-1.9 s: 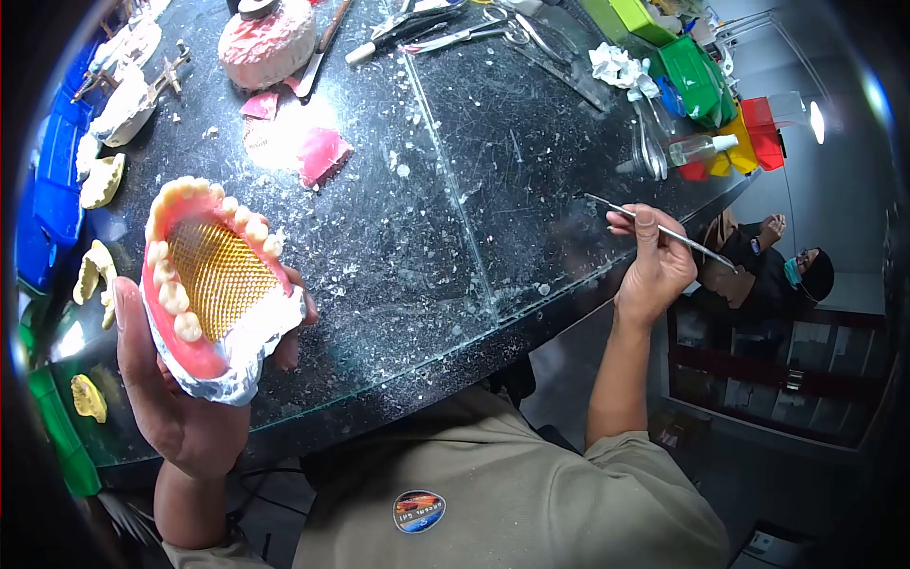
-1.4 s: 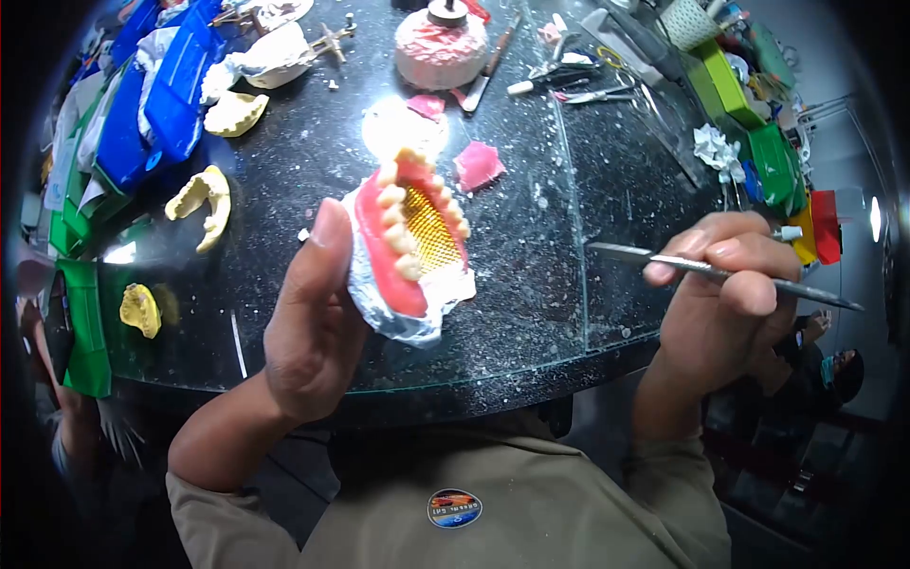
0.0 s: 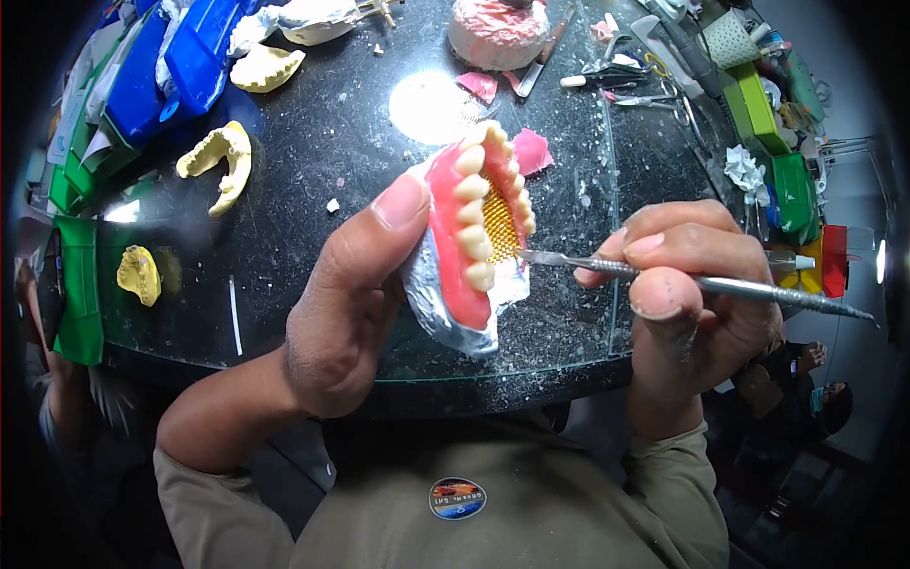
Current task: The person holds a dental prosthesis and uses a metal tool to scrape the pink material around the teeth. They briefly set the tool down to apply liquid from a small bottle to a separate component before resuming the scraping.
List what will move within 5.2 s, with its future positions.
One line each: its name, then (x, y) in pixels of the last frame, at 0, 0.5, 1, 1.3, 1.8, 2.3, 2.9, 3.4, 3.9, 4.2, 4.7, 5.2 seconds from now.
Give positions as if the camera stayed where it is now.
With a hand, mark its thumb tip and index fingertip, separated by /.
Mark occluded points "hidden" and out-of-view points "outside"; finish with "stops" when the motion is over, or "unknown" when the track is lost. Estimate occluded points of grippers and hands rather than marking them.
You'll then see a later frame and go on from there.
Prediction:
metal wax carving tool: (700, 282) (697, 284) (766, 294) (741, 327) (744, 327) (738, 317) (756, 303) (713, 267) stops
right hand: (662, 360)/(652, 240) (662, 358)/(653, 240) (778, 297)/(772, 283) (746, 314)/(740, 314) (747, 312)/(739, 312) (740, 301)/(734, 301) (801, 334)/(765, 274) (710, 295)/(688, 227) (681, 307)/(677, 237) (675, 305)/(675, 237) unknown

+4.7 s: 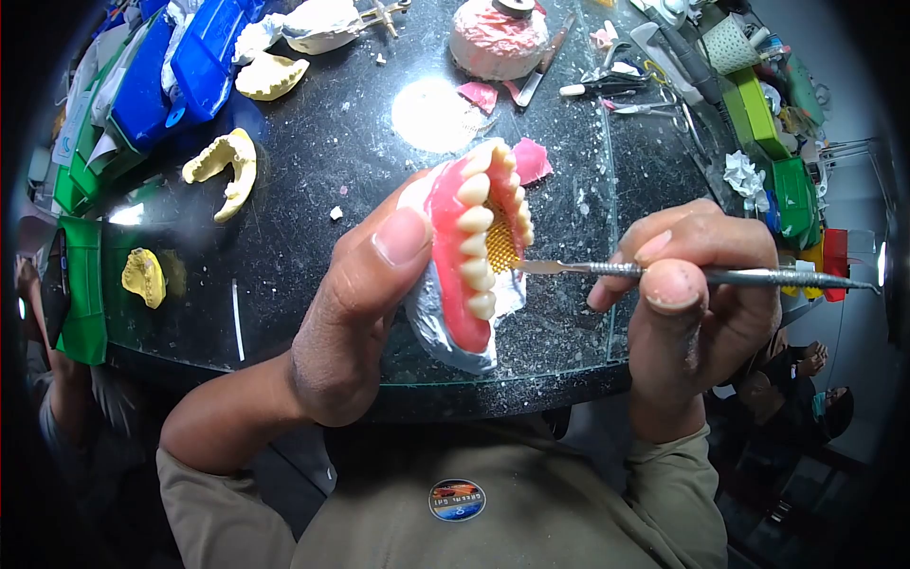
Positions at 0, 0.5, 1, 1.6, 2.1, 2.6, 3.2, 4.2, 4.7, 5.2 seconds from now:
pink denture with gold mesh on plaster cast: (469, 253) (468, 251) (456, 241) (461, 248) (448, 247) (466, 244) hidden hidden hidden (459, 242)
metal wax carving tool: (696, 274) (695, 273) (736, 234) (739, 331) (737, 325) (748, 299) (693, 275) (692, 274) (731, 272) (754, 270)
left hand: (398, 197)/(490, 171) (401, 197)/(493, 173) (381, 185)/(483, 160) (384, 193)/(476, 165) (358, 189)/(458, 163) (381, 194)/(465, 167) unknown

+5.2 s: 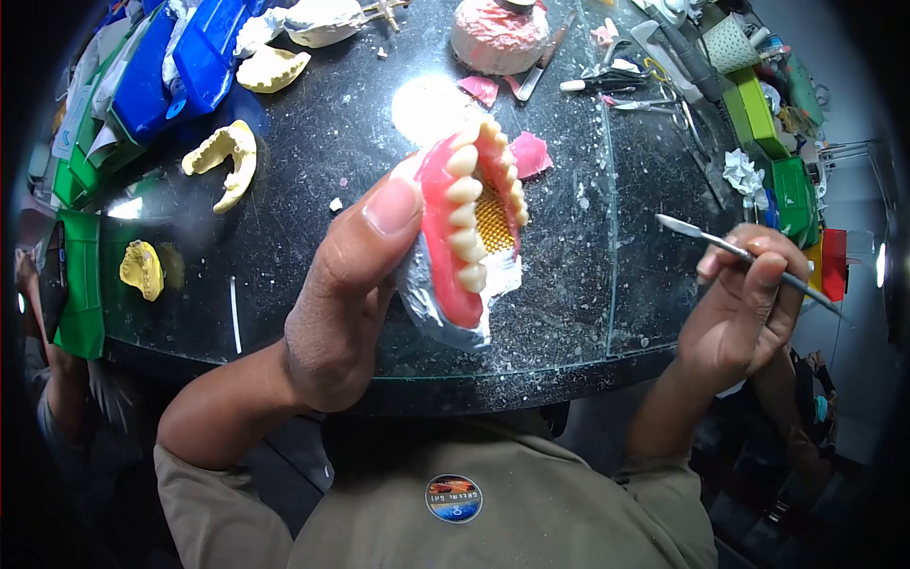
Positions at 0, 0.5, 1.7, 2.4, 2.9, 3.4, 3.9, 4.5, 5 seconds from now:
pink denture with gold mesh on plaster cast: (461, 228) (450, 223) (462, 223) (468, 227) (469, 227) (467, 226) (460, 221) (443, 224) (407, 224)
metal wax carving tool: (755, 260) (742, 334) (716, 257) (695, 250) (694, 249) (693, 249) (750, 238) (738, 331) (735, 323)
left hand: (378, 168)/(472, 150) (358, 160)/(470, 143) (395, 162)/(478, 140) (409, 160)/(487, 143) (406, 156)/(485, 142) (396, 165)/(485, 143) (389, 151)/(474, 140) (324, 160)/(463, 139) (352, 215)/(380, 140)
right hand: (775, 272)/(761, 241) (742, 325)/(736, 318) (717, 294)/(692, 219) (664, 265)/(660, 215) unknown

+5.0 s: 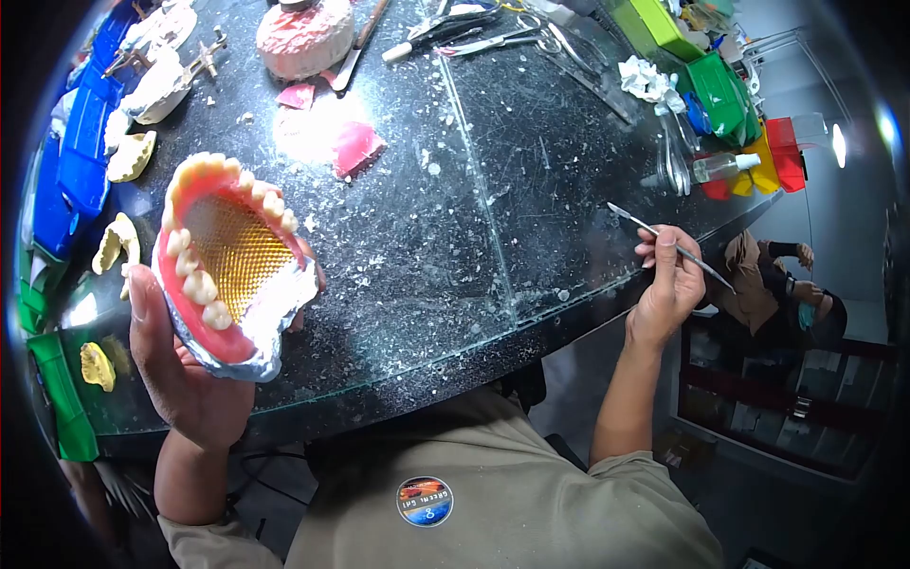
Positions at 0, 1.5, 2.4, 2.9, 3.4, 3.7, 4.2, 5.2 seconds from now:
metal wax carving tool: (673, 245) (406, 186) (402, 189) (403, 188) (701, 203) (679, 252) (673, 243) (403, 209)
left hand: (178, 278)/(193, 198) (121, 243)/(257, 173) (120, 246)/(253, 167) unknown
right hand: (666, 234)/(660, 229) (350, 224)/(392, 158) (348, 224)/(391, 159) (350, 217)/(394, 153) (704, 199)/(696, 192) (671, 240)/(668, 234) (664, 232)/(659, 229) (347, 265)/(402, 174)

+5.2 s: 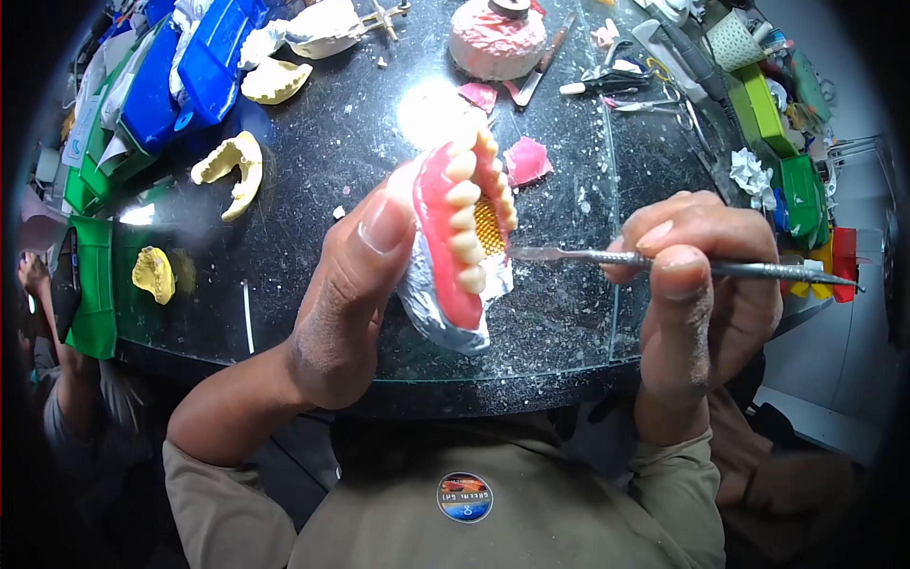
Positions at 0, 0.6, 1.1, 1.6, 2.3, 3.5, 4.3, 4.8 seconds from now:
pink denture with gold mesh on plaster cast: (455, 235) (457, 234) (456, 234) (456, 234) (450, 225) (382, 154) (361, 150) (355, 151)
metal wax carving tool: (688, 265) (681, 262) (680, 263) (694, 259) (713, 255) (686, 299) (655, 331) (651, 334)
left hand: (384, 168)/(475, 159) (383, 172)/(476, 157) (386, 172)/(474, 155) (383, 172)/(480, 157) (371, 159)/(475, 154) (239, 132)/(355, 99) (235, 99)/(377, 84) (239, 97)/(376, 85)
right hand: (671, 291)/(665, 233) (646, 280)/(651, 234) (646, 279)/(651, 233) unknown

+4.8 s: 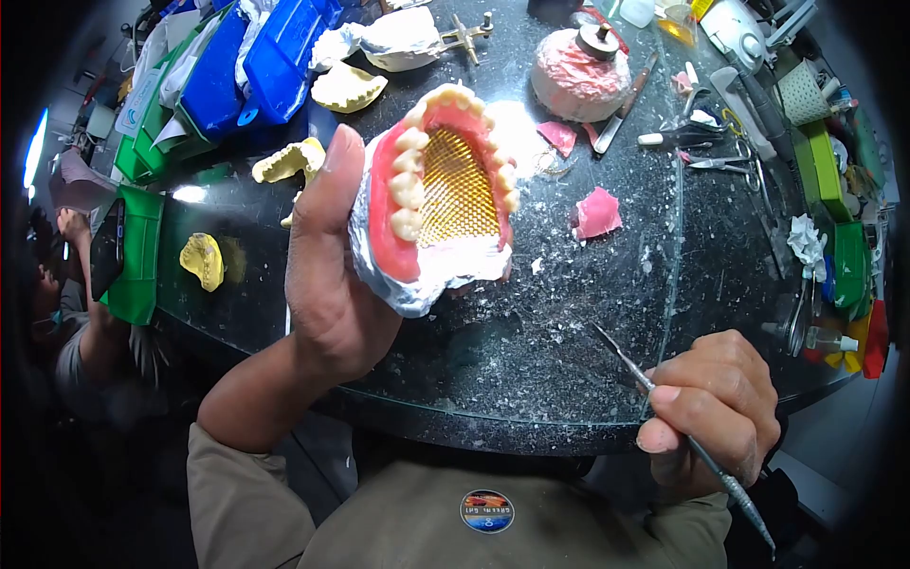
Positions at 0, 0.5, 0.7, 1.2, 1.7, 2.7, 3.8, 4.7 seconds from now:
left hand: (312, 121)/(460, 123) (318, 129)/(462, 122) (318, 126)/(467, 123) (314, 127)/(468, 125) (307, 125)/(466, 123) (291, 140)/(460, 128) (305, 124)/(478, 126) (310, 127)/(470, 127)

